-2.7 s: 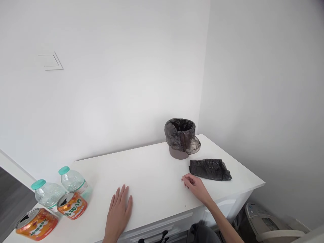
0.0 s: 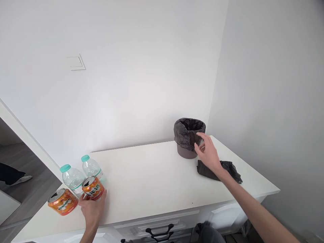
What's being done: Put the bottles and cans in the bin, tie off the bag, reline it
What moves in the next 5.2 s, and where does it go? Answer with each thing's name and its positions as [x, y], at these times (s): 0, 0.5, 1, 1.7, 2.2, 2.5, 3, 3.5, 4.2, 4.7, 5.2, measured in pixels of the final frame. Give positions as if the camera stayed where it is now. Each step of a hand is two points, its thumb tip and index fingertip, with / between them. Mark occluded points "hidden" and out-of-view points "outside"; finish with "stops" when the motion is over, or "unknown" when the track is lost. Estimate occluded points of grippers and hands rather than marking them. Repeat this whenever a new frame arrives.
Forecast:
clear plastic bottle with teal cap: [93, 169] [93, 169] [93, 169] [93, 169] [97, 172] [114, 134] [161, 145] stops
clear plastic bottle with teal cap: [74, 179] [74, 179] [74, 179] [74, 179] [74, 179] [74, 179] [74, 179] [114, 161] [159, 140] [169, 143] [169, 143]
small mauve waste bin: [189, 142] [181, 151] [164, 164] stops
translucent black bin bag: [189, 132] [180, 140] [168, 153] stops
right hand: [196, 146]/[196, 138] [184, 142]/[185, 140] [190, 165]/[190, 157] [196, 180]/[195, 178] [196, 180]/[195, 179] [196, 180]/[194, 179] [196, 180]/[195, 179] [196, 181]/[195, 181] [197, 178]/[195, 178] [172, 150]/[173, 146] [169, 179]/[168, 183]

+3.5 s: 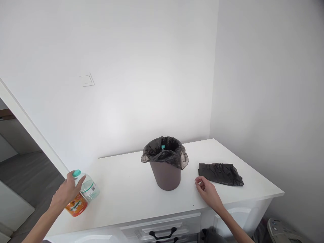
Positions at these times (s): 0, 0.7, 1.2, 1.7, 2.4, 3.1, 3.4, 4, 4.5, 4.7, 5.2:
orange soda can: [76, 205] [76, 205] [76, 205] [77, 206] [150, 146] [155, 156] stops
clear plastic bottle with teal cap: [120, 163] [158, 144] [163, 148] stops
right hand: [196, 183]/[196, 183] [197, 179]/[196, 180] [169, 153]/[171, 149] [168, 180]/[168, 184] [185, 191]/[184, 194] [191, 180]/[191, 186] [191, 179]/[192, 185] [192, 179]/[193, 186] [192, 180]/[193, 186] [192, 180]/[193, 186] [187, 157]/[181, 163]

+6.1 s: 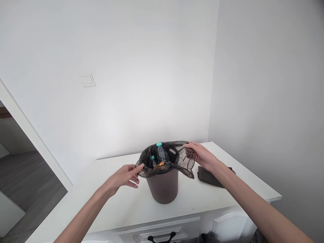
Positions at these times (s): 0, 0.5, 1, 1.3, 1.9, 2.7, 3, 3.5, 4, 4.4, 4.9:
translucent black bin bag: [168, 160] [161, 146] [163, 161] [158, 163] [159, 153] [160, 153] [162, 152] [160, 156] [162, 149] [162, 161] [162, 159]
left hand: [145, 166]/[142, 174] [126, 139]/[123, 146] unknown
right hand: [183, 145]/[189, 148] [189, 126]/[195, 126] [217, 156]/[212, 155] [181, 191]/[179, 180] [181, 128]/[179, 134] [157, 138]/[155, 153] [160, 134]/[164, 144] [160, 141]/[163, 145] unknown

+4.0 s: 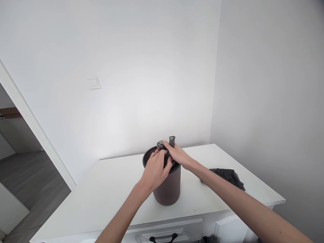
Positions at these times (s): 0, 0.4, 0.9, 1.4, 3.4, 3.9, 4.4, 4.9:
translucent black bin bag: [165, 150] [165, 161] [165, 159] [163, 162] [198, 153] [201, 154] [199, 152] [199, 152]
translucent black bin bag: [225, 178] [225, 178] [225, 178] [225, 178] [225, 178] [225, 178] [225, 178] [216, 177]
left hand: [170, 158]/[170, 163] [164, 151]/[162, 161] [163, 148]/[167, 160] [161, 148]/[163, 152] [140, 198]/[140, 186] stops

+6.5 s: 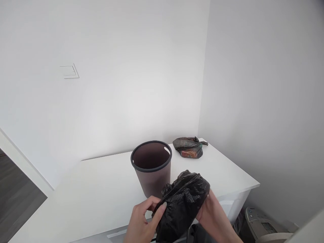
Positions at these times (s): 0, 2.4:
translucent black bin bag: [181, 205] [155, 223]
left hand: [166, 204]/[164, 214] [143, 195]/[139, 195]
right hand: [203, 184]/[185, 184] outside/[191, 223]

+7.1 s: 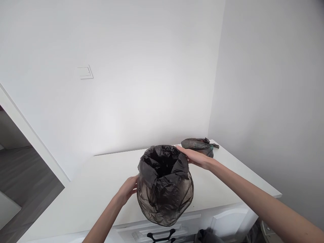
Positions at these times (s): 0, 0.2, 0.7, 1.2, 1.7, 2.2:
small mauve waste bin: [164, 181] [164, 180] [217, 164] [230, 163] stops
translucent black bin bag: [165, 184] [165, 183] [216, 163] [233, 153] stops
left hand: [144, 173]/[145, 181] [139, 181]/[138, 183] [134, 191]/[131, 183] [136, 197]/[134, 184] [135, 196]/[134, 184] [136, 194]/[135, 184]
right hand: [176, 149]/[173, 155] [178, 156]/[177, 152] [234, 148]/[230, 143] unknown

